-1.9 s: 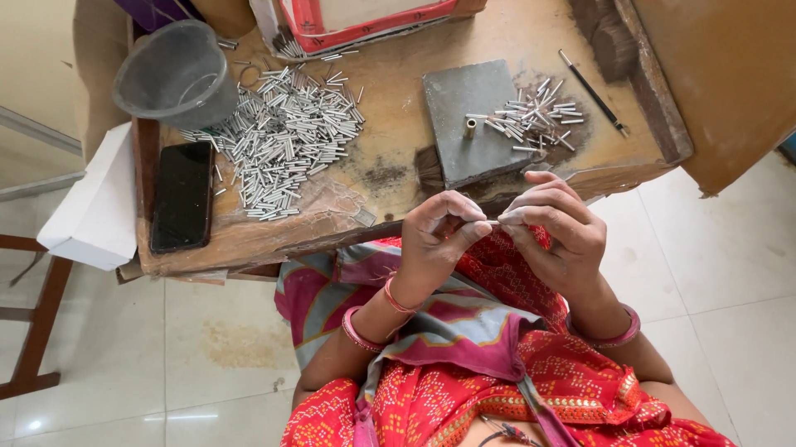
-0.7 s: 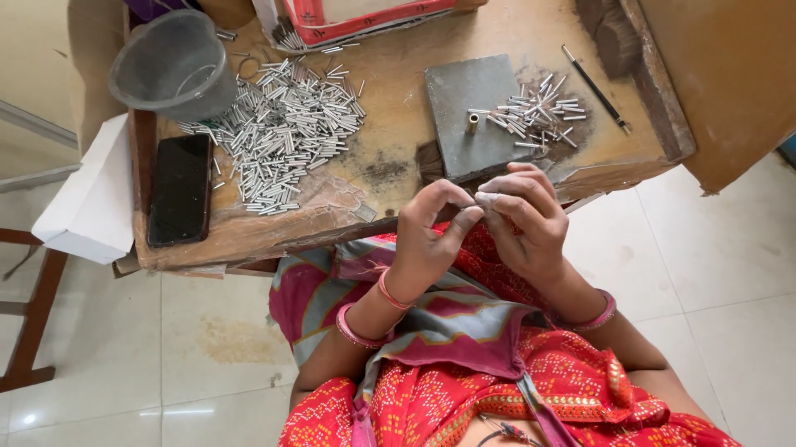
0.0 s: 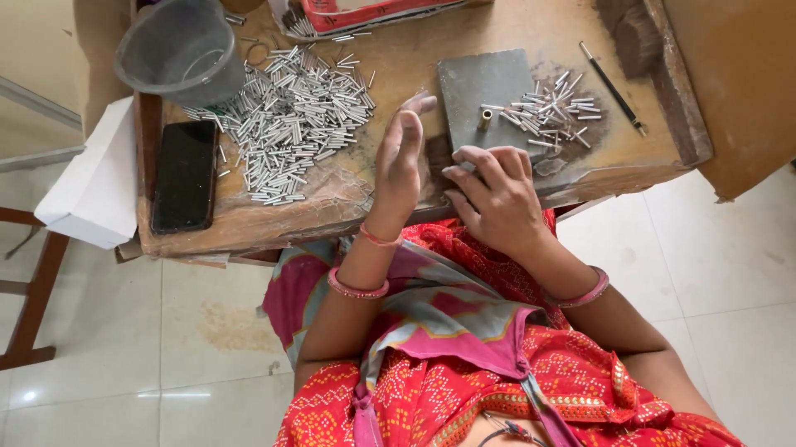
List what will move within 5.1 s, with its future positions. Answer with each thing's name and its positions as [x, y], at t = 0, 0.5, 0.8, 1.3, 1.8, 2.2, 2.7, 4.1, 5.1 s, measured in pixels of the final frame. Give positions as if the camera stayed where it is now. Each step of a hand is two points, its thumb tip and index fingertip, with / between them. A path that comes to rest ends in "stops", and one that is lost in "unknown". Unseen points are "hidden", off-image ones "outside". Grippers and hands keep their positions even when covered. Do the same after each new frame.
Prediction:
left hand: [410, 119]/[431, 100] [404, 114]/[438, 101] [429, 147]/[430, 141] [435, 167]/[432, 156] [438, 162]/[436, 154] [440, 163]/[442, 155] [472, 218]/[487, 206] [368, 149]/[376, 139] [489, 215]/[495, 197]
right hand: [453, 189]/[453, 170] [443, 173]/[438, 155] [444, 171]/[441, 152] [445, 166]/[445, 154] [467, 202]/[467, 193] [467, 218]/[469, 205] [496, 213]/[488, 210] [496, 188]/[499, 184] [509, 213]/[498, 197]

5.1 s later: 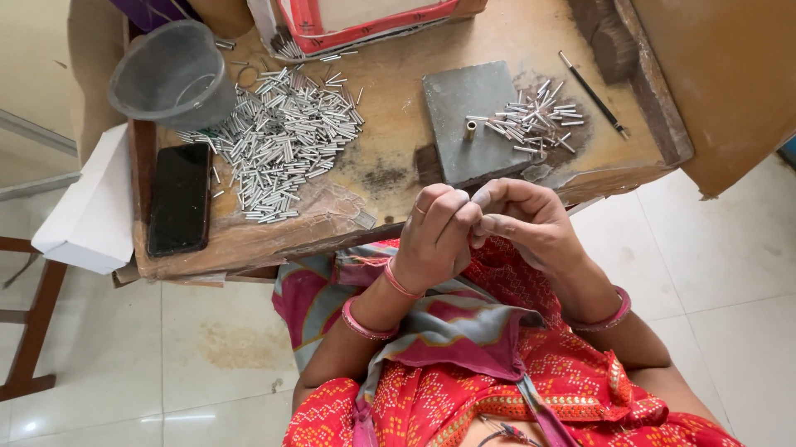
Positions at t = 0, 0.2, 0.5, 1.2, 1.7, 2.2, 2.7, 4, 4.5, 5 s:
small silver metal tube: hidden hidden [488, 206] [489, 204] [494, 215] [497, 215] [491, 220] [501, 236] stops
left hand: [473, 221]/[476, 203] [471, 217]/[480, 207] [481, 214]/[469, 209] [483, 212]/[473, 210] [489, 220]/[478, 211] [490, 218]/[482, 216] [486, 223]/[475, 218] [496, 235]/[486, 233] stops
right hand: [493, 217]/[482, 203] [503, 216]/[498, 207] [513, 208]/[510, 204] [500, 208]/[499, 201] [507, 212]/[507, 203] [502, 216]/[503, 204] [496, 221]/[505, 213] [503, 239]/[514, 232] stops

